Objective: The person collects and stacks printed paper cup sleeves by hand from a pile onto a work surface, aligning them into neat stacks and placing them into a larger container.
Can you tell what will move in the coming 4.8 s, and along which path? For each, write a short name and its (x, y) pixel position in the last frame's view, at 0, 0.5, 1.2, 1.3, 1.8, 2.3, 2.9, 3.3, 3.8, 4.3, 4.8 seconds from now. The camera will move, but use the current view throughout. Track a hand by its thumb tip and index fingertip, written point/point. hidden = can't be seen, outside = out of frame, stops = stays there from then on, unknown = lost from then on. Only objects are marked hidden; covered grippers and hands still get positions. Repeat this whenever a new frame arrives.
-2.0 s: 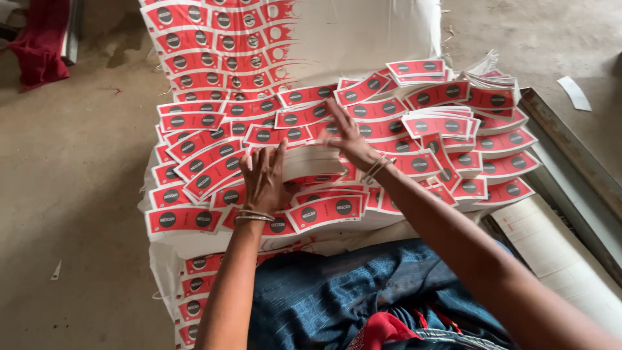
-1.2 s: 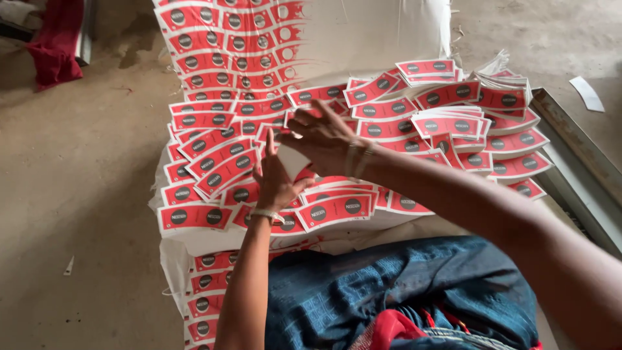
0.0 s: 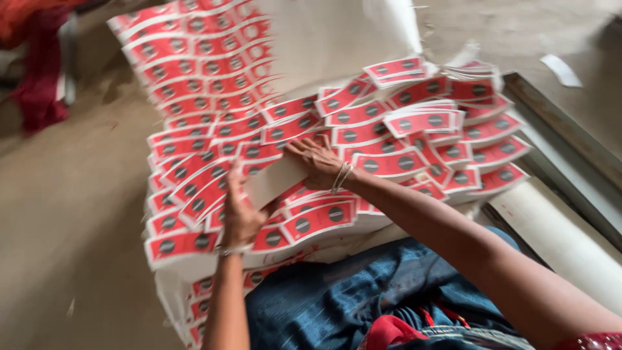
stack of red cup sleeves: (277, 182) (536, 262) outside outside outside outside outside outside outside hidden hidden
stack of red cup sleeves: (424, 121) (424, 121) (424, 121) (424, 121) (424, 121) (424, 121) (424, 121) (419, 127) (413, 134) (412, 126) (420, 125)
single red cup sleeve: (431, 158) (431, 158) (431, 158) (431, 158) (431, 158) (431, 158) (431, 158) (419, 158) (456, 143) (434, 130) (429, 121)
left hand: (286, 203)/(239, 157) (555, 267)/(544, 193) (518, 313)/(531, 287) (521, 308)/(532, 285) (518, 314)/(536, 296) (498, 318)/(524, 292) (406, 237)/(408, 236) (391, 135)/(391, 119) (407, 151)/(395, 113) (412, 101)/(386, 119) (414, 135)/(392, 117)
right hand: (307, 186)/(283, 149) (544, 308)/(544, 266) outside outside outside outside outside (412, 172)/(424, 145) (463, 143)/(461, 144) (440, 139)/(434, 140) (436, 132)/(437, 130)

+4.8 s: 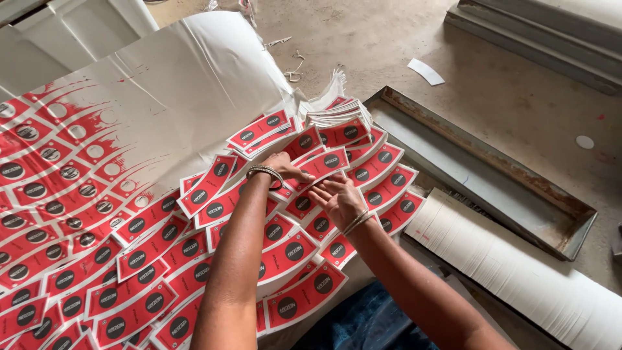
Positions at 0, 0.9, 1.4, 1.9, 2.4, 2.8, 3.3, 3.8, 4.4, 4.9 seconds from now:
stack of red cup sleeves: (316, 167) (306, 156) (302, 152) (299, 149) (306, 171) (314, 181) (348, 198) (337, 204) (196, 266) (138, 320)
left hand: (311, 184)/(286, 166) (302, 171)/(302, 168) (294, 169)/(298, 154) (293, 167)/(297, 165) (294, 197)/(292, 163) (286, 210)/(276, 178) (280, 214)/(278, 176) (225, 220)/(217, 198) outside/(139, 318) outside/(89, 341)
right hand: (327, 182)/(330, 175) (314, 157)/(304, 112) (333, 172)/(340, 180) (345, 181)/(371, 158) (316, 186)/(315, 168) (325, 191)/(318, 169) (348, 203)/(338, 183) (342, 225)/(347, 201) (220, 268)/(212, 238) (184, 296)/(151, 283)

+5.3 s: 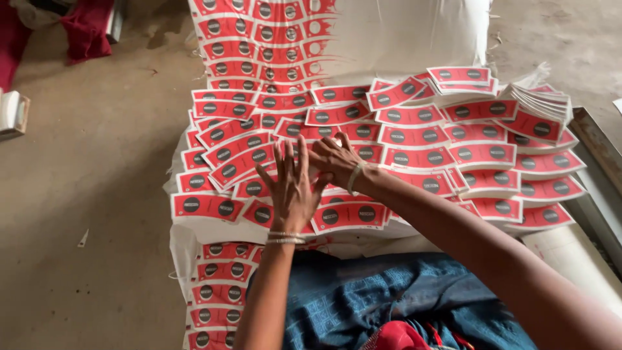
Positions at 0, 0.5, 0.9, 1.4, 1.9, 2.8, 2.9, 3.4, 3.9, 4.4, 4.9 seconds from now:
stack of red cup sleeves: (313, 170) (317, 166) (310, 175) (296, 168) (415, 195) outside outside outside outside hidden hidden
stack of red cup sleeves: (537, 113) (537, 113) (537, 113) (537, 113) (537, 113) (537, 113) (537, 113) (537, 113) (537, 113) (537, 113) (493, 124)
left hand: (332, 170)/(294, 132) (314, 190)/(296, 149) (309, 185)/(288, 149) (305, 181)/(272, 150) (409, 215)/(384, 163) (515, 332)/(546, 313) (533, 337)/(567, 319) (545, 343)/(569, 325) (542, 314)/(559, 295) (467, 133)/(471, 120) (436, 133)/(438, 126)
right hand: (319, 178)/(301, 152) (345, 115)/(343, 107) (314, 197)/(299, 152) (318, 162)/(300, 145) (441, 206)/(442, 169) outside outside outside outside (500, 140)/(524, 87) (489, 134)/(506, 125)

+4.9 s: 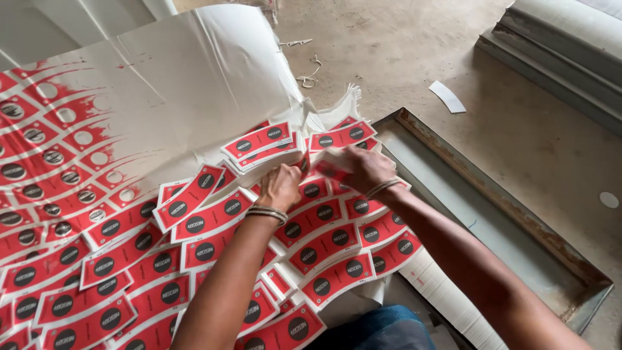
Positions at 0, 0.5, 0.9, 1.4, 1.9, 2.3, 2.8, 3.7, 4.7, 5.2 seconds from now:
stack of red cup sleeves: (335, 165) (314, 151) (159, 165) (183, 157) (189, 155) (194, 149) (190, 167) outside outside (95, 338)
small bundle of red cup sleeves: (261, 146) (261, 146) (261, 146) (243, 151) (232, 145) (218, 157) (276, 156) hidden hidden hidden
left hand: (291, 188)/(290, 181) (315, 188)/(322, 177) (153, 154)/(176, 154) (186, 155)/(198, 154) (196, 153)/(203, 158) (201, 150)/(203, 178) (197, 158)/(204, 162) outside outside/(15, 337) outside/(36, 331)
right hand: (334, 178)/(348, 161) (325, 148)/(317, 152) (267, 164)/(241, 129) (283, 166)/(264, 143) (269, 168)/(262, 148) (255, 172)/(268, 160) (317, 143)/(319, 135) outside/(30, 349) (139, 339)/(77, 306) (107, 292)/(119, 228)

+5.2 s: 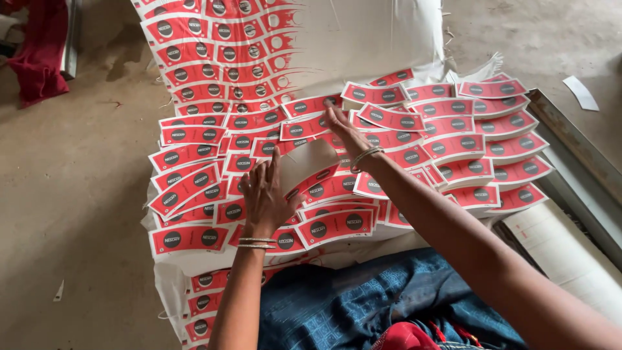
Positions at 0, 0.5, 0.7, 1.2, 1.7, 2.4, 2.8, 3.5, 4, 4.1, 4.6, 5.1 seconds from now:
stack of red cup sleeves: (308, 167) (290, 177) (292, 169) (289, 170) (355, 189) outside outside outside outside outside hidden hidden
stack of red cup sleeves: hidden hidden hidden hidden hidden hidden hidden hidden hidden hidden (396, 195) (408, 178)
left hand: (304, 198)/(273, 149) (310, 195)/(289, 154) (299, 190)/(252, 142) (298, 187)/(242, 139) (354, 215)/(315, 149) outside/(602, 312) (521, 344)/(554, 314) (526, 344)/(560, 319) (518, 348)/(554, 326) outside/(557, 331) (369, 179)/(354, 168) (392, 175)/(361, 160)
right hand: (317, 142)/(326, 104) (297, 173)/(271, 153) (326, 172)/(295, 141) (321, 189)/(297, 148) (379, 205)/(374, 150) outside outside outside outside outside (563, 255)/(586, 238) (411, 183)/(431, 172)

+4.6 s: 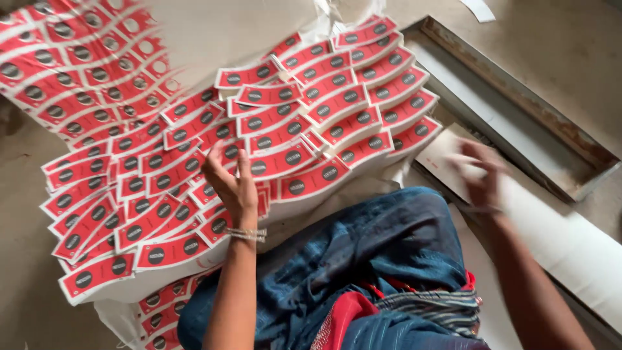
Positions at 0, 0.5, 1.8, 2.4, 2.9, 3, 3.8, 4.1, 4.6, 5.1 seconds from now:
stack of red cup sleeves: (280, 161) (286, 141) (186, 86) (184, 90) (234, 202) (229, 204) (229, 155) (252, 152) (264, 144) (225, 148)
small bundle of red cup sleeves: (247, 77) (247, 77) (239, 75) (275, 7) hidden hidden hidden hidden hidden hidden
left hand: (244, 154)/(229, 148) (268, 144)/(245, 136) (168, 63)/(185, 75) (169, 69)/(178, 71) (205, 165)/(235, 152) (197, 171)/(230, 160) (184, 168)/(203, 147) (270, 165)/(215, 123) (257, 177)/(227, 123) (251, 162)/(203, 119)
right hand: (456, 169)/(472, 147) (301, 143)/(317, 127) (260, 88)/(248, 63) (285, 24)/(289, 17) (254, 190)/(213, 189) (251, 193)/(201, 165) (268, 170)/(229, 131) (286, 163)/(247, 119) (291, 109)/(303, 100) (256, 154)/(230, 117)

